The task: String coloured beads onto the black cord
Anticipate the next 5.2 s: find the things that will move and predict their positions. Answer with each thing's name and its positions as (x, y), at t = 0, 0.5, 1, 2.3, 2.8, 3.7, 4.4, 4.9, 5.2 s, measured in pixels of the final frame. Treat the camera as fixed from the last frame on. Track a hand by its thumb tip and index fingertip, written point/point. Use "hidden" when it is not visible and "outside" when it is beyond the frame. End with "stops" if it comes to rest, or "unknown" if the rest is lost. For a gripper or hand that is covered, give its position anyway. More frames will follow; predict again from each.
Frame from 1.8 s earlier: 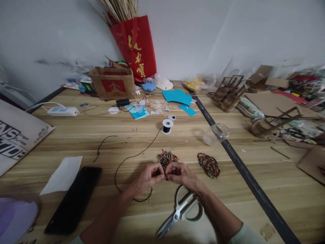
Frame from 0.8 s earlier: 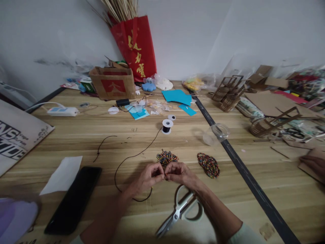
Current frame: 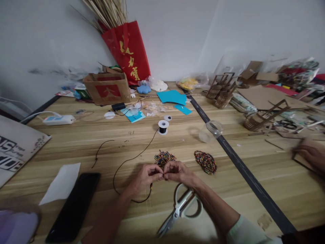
left hand: (165, 177)/(162, 177) (166, 176)/(161, 174) (166, 176)/(161, 175) (164, 176)/(162, 175) (160, 169)/(157, 170) (158, 165)/(155, 168) stops
right hand: (164, 177)/(166, 175) (163, 177)/(167, 175) (163, 175)/(167, 174) (163, 171)/(165, 175) (169, 162)/(170, 165) (163, 166)/(156, 161) (163, 166)/(156, 164) stops

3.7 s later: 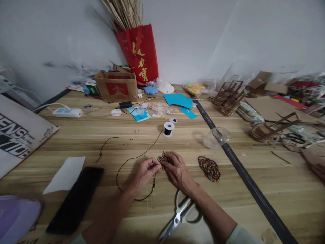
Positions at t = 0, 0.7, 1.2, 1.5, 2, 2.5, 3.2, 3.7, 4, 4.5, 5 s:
left hand: (162, 166)/(159, 168) (162, 166)/(160, 168) (162, 166)/(160, 169) (162, 166)/(160, 168) (162, 166)/(160, 168) (163, 166)/(160, 168) (164, 169)/(161, 171) (164, 171)/(162, 173) (164, 172)/(162, 174) stops
right hand: (167, 168)/(160, 162) (166, 168)/(160, 165) (166, 169)/(160, 165) (167, 169)/(160, 166) (166, 169)/(160, 165) (166, 169)/(160, 166) (168, 169)/(166, 169) (168, 170)/(168, 171) (168, 170)/(168, 171) stops

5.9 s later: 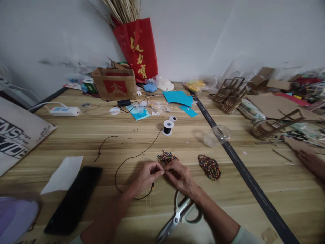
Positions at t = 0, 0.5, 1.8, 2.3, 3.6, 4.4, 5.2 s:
left hand: (163, 172)/(162, 175) (163, 172)/(162, 175) (163, 172)/(162, 174) (164, 173)/(163, 175) (164, 171)/(164, 168) (165, 172)/(163, 172) (160, 163)/(158, 167)
right hand: (166, 172)/(164, 172) (166, 172)/(164, 173) (167, 172)/(163, 172) (166, 173)/(163, 173) (166, 174)/(164, 174) (167, 172)/(164, 173) (160, 174)/(157, 172)

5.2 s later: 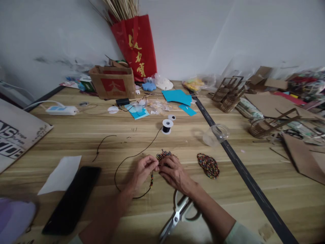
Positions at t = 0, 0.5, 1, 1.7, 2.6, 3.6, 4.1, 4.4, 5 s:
black cord with strung beads: (150, 187) (150, 187) (151, 187) (152, 187) (151, 188) (148, 198) (142, 198) (144, 192) (144, 192)
left hand: (160, 162)/(157, 166) (160, 162)/(157, 166) (161, 163)/(158, 167) (163, 165)/(159, 168) (163, 165)/(159, 167) (170, 183)/(167, 185) (167, 192)/(164, 189) (163, 172)/(161, 173) (163, 173)/(161, 173)
right hand: (160, 173)/(156, 171) (165, 168)/(161, 168) (174, 160)/(171, 161) (176, 161)/(173, 161) (175, 168)/(171, 169) (173, 166)/(171, 167) (168, 170)/(168, 170) (167, 171)/(167, 169) (167, 180)/(166, 179)

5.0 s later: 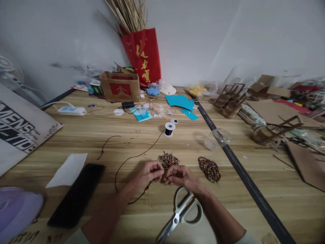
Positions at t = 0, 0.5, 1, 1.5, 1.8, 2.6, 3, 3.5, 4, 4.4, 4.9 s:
left hand: (164, 173)/(162, 174) (165, 174)/(162, 175) (167, 176)/(164, 178) (166, 176)/(164, 177) (166, 177)/(164, 178) (166, 177)/(164, 178) (166, 177)/(164, 178) (167, 177)/(164, 179) (166, 179)/(166, 179) (169, 179)/(166, 177) (170, 179)/(165, 175)
right hand: (168, 179)/(168, 179) (168, 172)/(169, 173) (168, 177)/(169, 175) (168, 177)/(168, 176) (169, 176)/(169, 176) (168, 179)/(170, 176) (168, 179)/(170, 176) (168, 179)/(170, 177) (167, 179)/(170, 177) (168, 179)/(170, 177) (167, 176)/(169, 176)

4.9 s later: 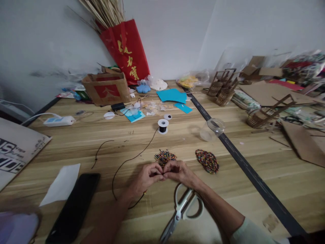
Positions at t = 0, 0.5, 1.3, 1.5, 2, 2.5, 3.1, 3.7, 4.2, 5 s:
right hand: (163, 176)/(165, 175) (162, 174)/(164, 176) (164, 172)/(165, 174) (163, 173)/(165, 174) (165, 171)/(168, 173) (178, 159)/(178, 161) (179, 166)/(175, 167) (175, 166)/(174, 168) (163, 175)/(165, 175) (164, 176)/(164, 176)

